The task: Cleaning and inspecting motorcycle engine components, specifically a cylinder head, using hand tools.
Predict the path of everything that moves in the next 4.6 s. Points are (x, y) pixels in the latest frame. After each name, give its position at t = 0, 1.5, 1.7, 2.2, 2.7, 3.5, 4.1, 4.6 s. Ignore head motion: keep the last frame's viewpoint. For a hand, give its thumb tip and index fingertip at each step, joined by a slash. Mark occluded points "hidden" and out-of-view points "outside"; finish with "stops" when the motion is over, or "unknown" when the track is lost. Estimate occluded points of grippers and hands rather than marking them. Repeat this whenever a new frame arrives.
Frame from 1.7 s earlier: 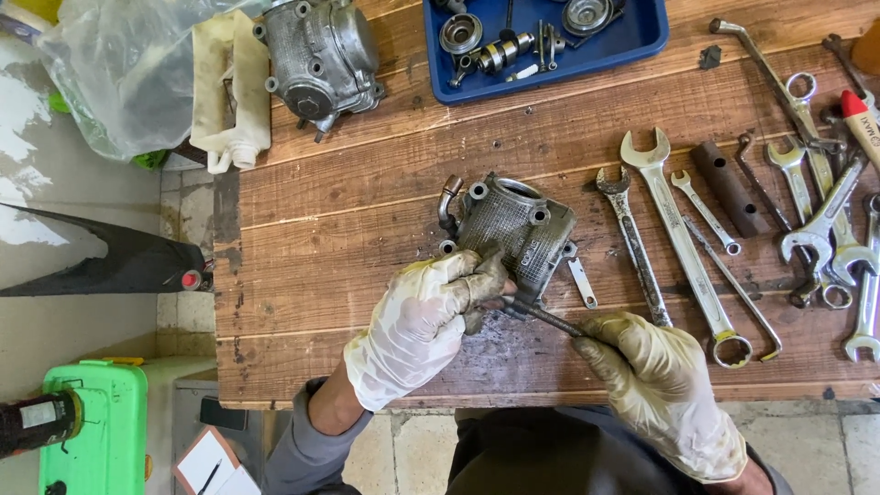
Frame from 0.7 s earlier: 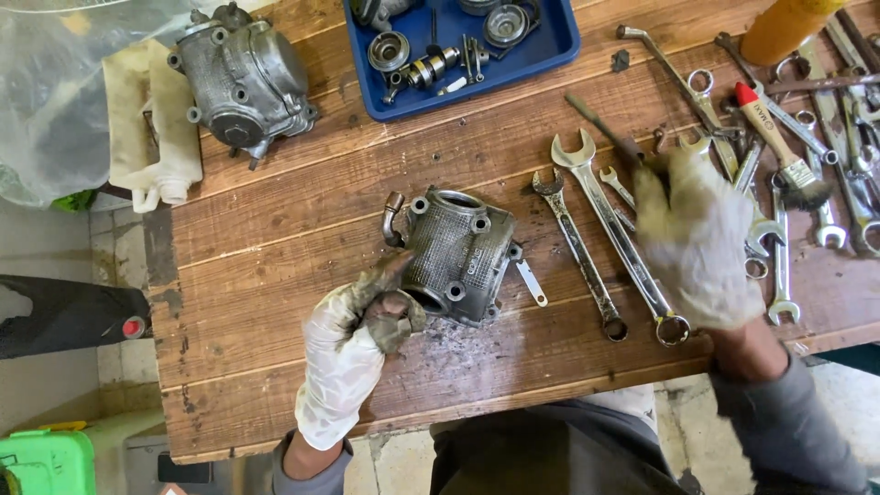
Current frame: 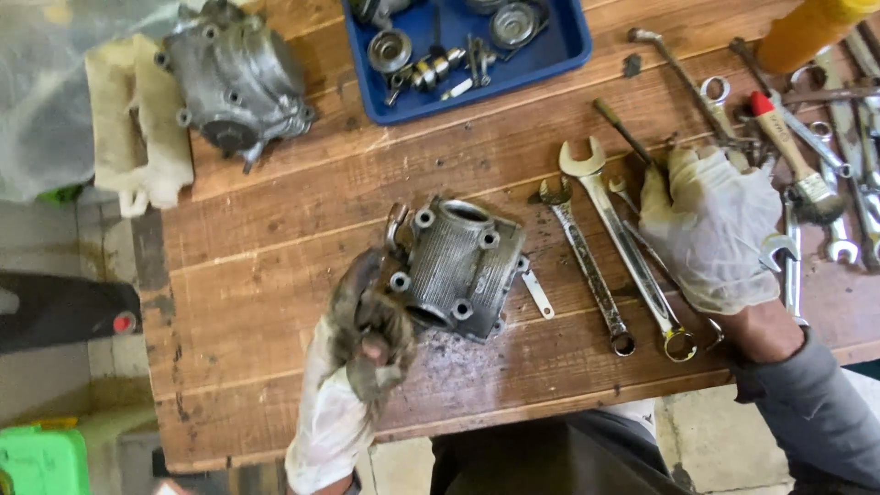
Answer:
finned cylinder head with bent pipe: (458, 268) (464, 274) (459, 274) (416, 257) (434, 275) (446, 269) (419, 255) (410, 253)
long dark metal rod: (633, 142) (613, 166) stops
left hand: (397, 353)/(372, 258) (507, 325)/(423, 283) (488, 324)/(417, 272) (402, 291)/(355, 221) (447, 322)/(376, 255) (435, 322)/(366, 259) (435, 313)/(375, 273) (431, 311)/(371, 265)
right hand: (651, 164)/(670, 181) (623, 273)/(630, 268) (620, 268)/(628, 255) (613, 271)/(620, 260) (600, 293)/(611, 257) (473, 336)/(511, 246) (447, 280)/(451, 189) (436, 263)/(428, 195)

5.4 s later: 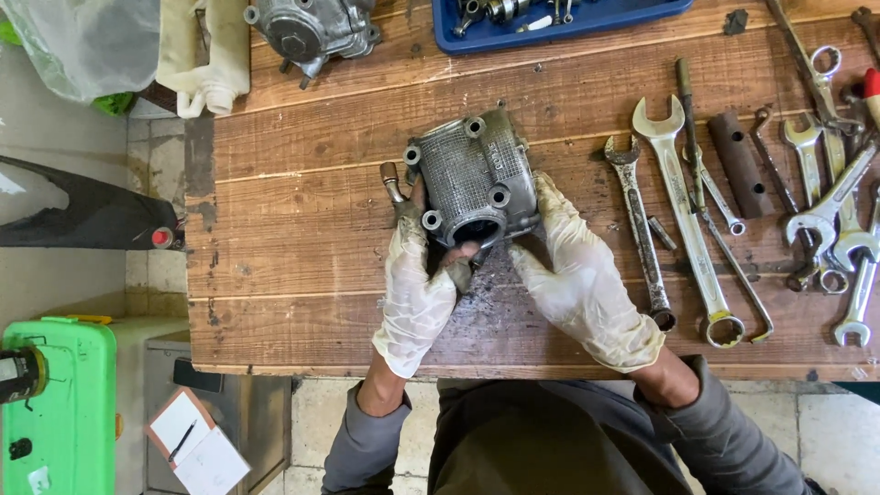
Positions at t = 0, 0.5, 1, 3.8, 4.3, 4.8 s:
finned cylinder head with bent pipe: (470, 179) (465, 145) (480, 173) hidden hidden (484, 183)
metal rocker arm: hidden hidden hidden (471, 24) outside outside
left hand: (472, 243)/(416, 172) (449, 201)/(397, 145) (493, 239)/(433, 186) (478, 27)/outside outside outside
right hand: (514, 249)/(537, 180) (508, 184)/(526, 125) (519, 220)/(535, 160) unknown

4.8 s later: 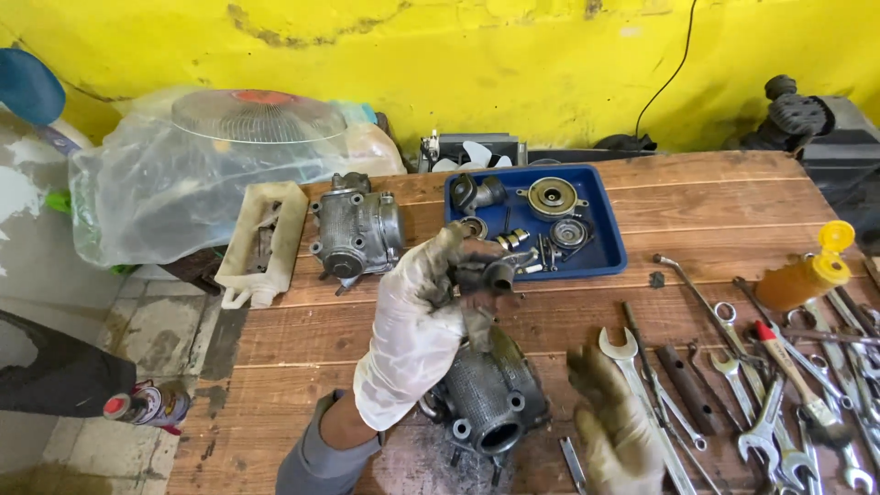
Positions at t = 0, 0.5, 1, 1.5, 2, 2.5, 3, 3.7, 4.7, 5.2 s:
metal rocker arm: (495, 271) (504, 314) (525, 311) (522, 319) (518, 314) (520, 315) (518, 320) hidden outside outside
small combination wrench: (678, 414) (678, 414) (678, 414) (678, 414) (678, 414) (678, 414) (678, 414) (678, 414) (662, 396) (690, 485)
left hand: (496, 307)/(494, 248) (514, 341)/(500, 299) (514, 350)/(518, 300) (480, 351)/(471, 284) (485, 334)/(489, 281) (481, 326)/(500, 293) (492, 315)/(512, 284) outside outside outside

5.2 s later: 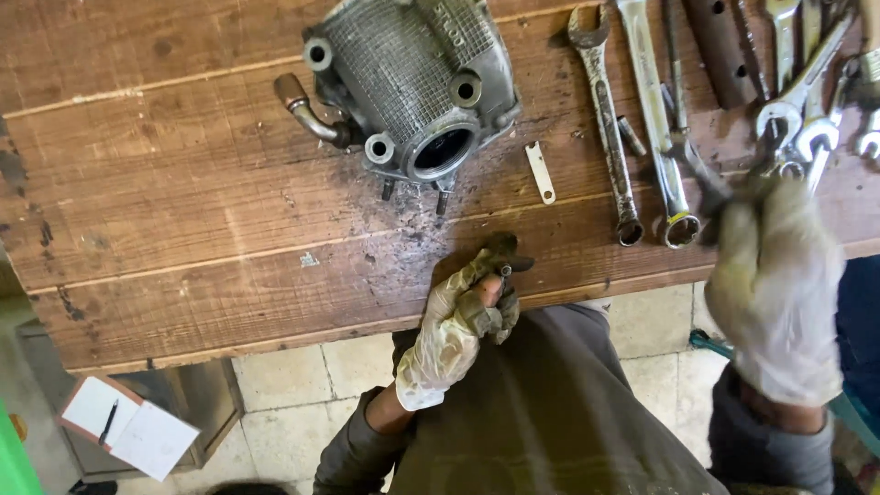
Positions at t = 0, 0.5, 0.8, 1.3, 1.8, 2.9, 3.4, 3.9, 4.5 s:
metal rocker arm: (506, 272) (497, 273) (495, 271) (500, 255) (506, 243) (431, 279) (429, 275) (442, 264) (500, 243)
small combination wrench: (701, 172) (538, 283) (539, 285) (622, 227) (752, 88) (735, 104) stops
wide open-end steel wrench: (804, 85) (804, 85) (804, 85) (804, 85) (804, 85) (824, 69) (828, 72) (827, 46) (798, 86)
left hand: (486, 271)/(504, 249) (458, 276)/(479, 260) (457, 275)/(477, 259) (499, 275)/(505, 235) (508, 253)/(520, 238) (393, 285)/(421, 288) (404, 289)/(426, 279) (437, 295)/(434, 279) (474, 243)/(507, 231)
right hand: (736, 207)/(724, 214) (568, 307)/(564, 313) (572, 319)/(558, 293) (636, 257)/(626, 256) (757, 125)/(780, 97) (843, 93)/(859, 66) outside (831, 8)/outside (856, 21)/(868, 6)

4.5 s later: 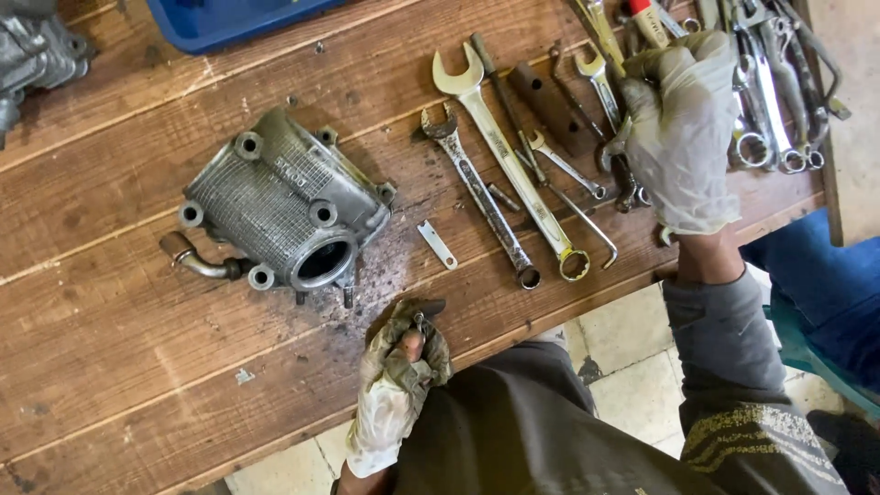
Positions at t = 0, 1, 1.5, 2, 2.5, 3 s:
metal rocker arm: (422, 316) (421, 316) (402, 325) (422, 303) (420, 306) (441, 320)
small combination wrench: (567, 166) (567, 166) (567, 166) (544, 167) (577, 213) (478, 307)
thin hooked metal rod: (583, 220) (579, 209) (563, 224) stops
left hand: (397, 323)/(428, 303) (399, 307)/(445, 305) (367, 339)/(387, 325) (409, 311)/(435, 288) (417, 326)/(436, 290) (437, 334)/(433, 305)
right hand: (637, 86)/(639, 75) (594, 191)/(599, 175) (659, 177)/(659, 162) (568, 199)/(569, 167) (576, 219)/(576, 206) (445, 320)/(451, 300)

